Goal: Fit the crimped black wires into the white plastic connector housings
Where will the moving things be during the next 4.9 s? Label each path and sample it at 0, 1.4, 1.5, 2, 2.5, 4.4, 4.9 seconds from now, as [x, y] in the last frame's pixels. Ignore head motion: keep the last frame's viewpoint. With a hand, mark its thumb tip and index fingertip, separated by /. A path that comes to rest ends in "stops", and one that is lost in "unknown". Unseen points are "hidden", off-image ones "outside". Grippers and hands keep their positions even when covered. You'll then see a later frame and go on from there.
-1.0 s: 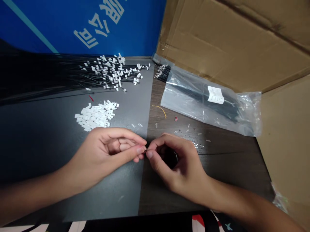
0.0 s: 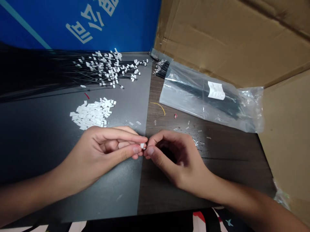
white plastic connector housing: [142, 146] [143, 149] [143, 150] [143, 155] [143, 150] hidden hidden
left hand: [149, 151]/[150, 144] [151, 153]/[154, 150] [149, 150]/[156, 152] [147, 151]/[153, 158] [147, 149]/[150, 153] [84, 43]/[83, 46] [101, 58]/[108, 60]
right hand: [137, 157]/[145, 157] [136, 159]/[148, 158] [137, 162]/[150, 162] [130, 162]/[147, 165] [131, 161]/[144, 158] [154, 55]/[152, 57] unknown

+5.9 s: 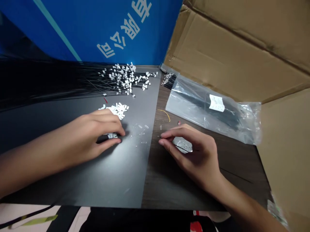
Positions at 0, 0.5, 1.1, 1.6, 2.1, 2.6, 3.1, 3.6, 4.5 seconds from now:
crimped black wire: [186, 151] [185, 151] [185, 155] [189, 153] [189, 155] [187, 154] [188, 157] [158, 154] [187, 160]
left hand: [121, 135]/[124, 141] [111, 135]/[120, 144] [116, 139]/[121, 155] [159, 151]/[160, 152] [156, 152]/[160, 151] [151, 150]/[159, 158] [155, 149]/[158, 152] [158, 160]/[154, 163] [155, 156]/[157, 157]
right hand: [161, 139]/[160, 143] [161, 140]/[160, 144] [157, 147]/[159, 149] [160, 146]/[162, 153] [158, 150]/[162, 155] [152, 158]/[157, 158] [158, 152]/[157, 159] [169, 171]/[162, 170] [158, 156]/[158, 162]

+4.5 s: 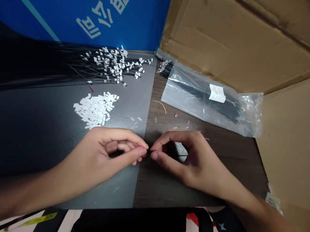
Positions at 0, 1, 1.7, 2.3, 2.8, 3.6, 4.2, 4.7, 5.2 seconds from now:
crimped black wire: [183, 155] [176, 155] [178, 155] [177, 155] [177, 156] [163, 157] stops
white plastic connector housing: hidden [145, 145] [144, 148] [144, 147] [144, 148] [145, 151] [145, 152] stops
left hand: [147, 151]/[150, 153] [148, 152]/[152, 145] [146, 152]/[152, 145] [149, 154]/[151, 145] [146, 152]/[151, 146] [146, 155]/[151, 149] [144, 150]/[153, 155] [144, 150]/[151, 156] [145, 151]/[155, 157]
right hand: [151, 152]/[150, 158] [148, 158]/[155, 159] [149, 154]/[154, 162] [147, 158]/[156, 163] [148, 153]/[155, 164] [150, 157]/[157, 168] [151, 156]/[154, 163] [149, 158]/[150, 163] [150, 158]/[151, 165]

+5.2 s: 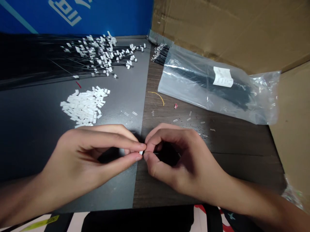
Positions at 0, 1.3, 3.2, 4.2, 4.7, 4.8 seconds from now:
crimped black wire: [158, 154] [174, 151] hidden hidden hidden hidden
left hand: [141, 149]/[151, 155] [141, 149]/[150, 151] [75, 23]/[88, 36] [83, 133]/[95, 143] [136, 139]/[139, 134] [143, 134]/[145, 130]
right hand: [145, 156]/[147, 164] [140, 150]/[142, 158] [71, 132]/[66, 111] unknown

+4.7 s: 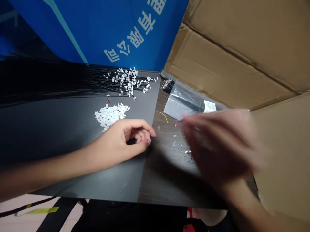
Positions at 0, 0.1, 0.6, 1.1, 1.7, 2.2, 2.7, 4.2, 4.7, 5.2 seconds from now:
crimped black wire: hidden [175, 146] [177, 151] [177, 153] [170, 152] [173, 160] [176, 154] [168, 154] stops
white plastic connector housing: [149, 140] [149, 140] [151, 143] [152, 145] [153, 148] [153, 147] [152, 144] [153, 150] stops
left hand: [151, 145]/[153, 142] [155, 142]/[156, 140] [153, 149]/[152, 147] [154, 149]/[153, 148] [158, 157]/[158, 145] [160, 157]/[159, 146] [156, 152]/[156, 143] [155, 151]/[158, 150] [156, 151]/[160, 153] [155, 151]/[160, 152]

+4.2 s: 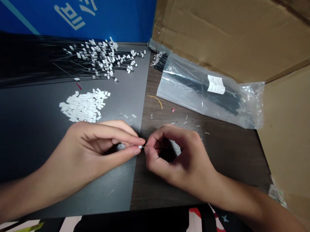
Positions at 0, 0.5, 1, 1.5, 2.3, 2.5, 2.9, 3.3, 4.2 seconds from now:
crimped black wire: [162, 149] [162, 150] [162, 150] [161, 150] [162, 152] [163, 152] [162, 152] [145, 149] [144, 148]
left hand: [144, 147]/[147, 147] [146, 147]/[149, 151] [144, 148]/[150, 150] [143, 149]/[151, 150] [143, 148]/[153, 153] [143, 150]/[152, 154] [142, 150]/[152, 152] [143, 148]/[152, 145] [146, 150]/[150, 149]
right hand: [146, 151]/[147, 156] [145, 152]/[148, 158] [145, 154]/[148, 158] [145, 155]/[149, 159] [143, 154]/[149, 162] [143, 155]/[149, 160] [140, 165]/[153, 162] [134, 163]/[153, 160] [131, 162]/[150, 157]

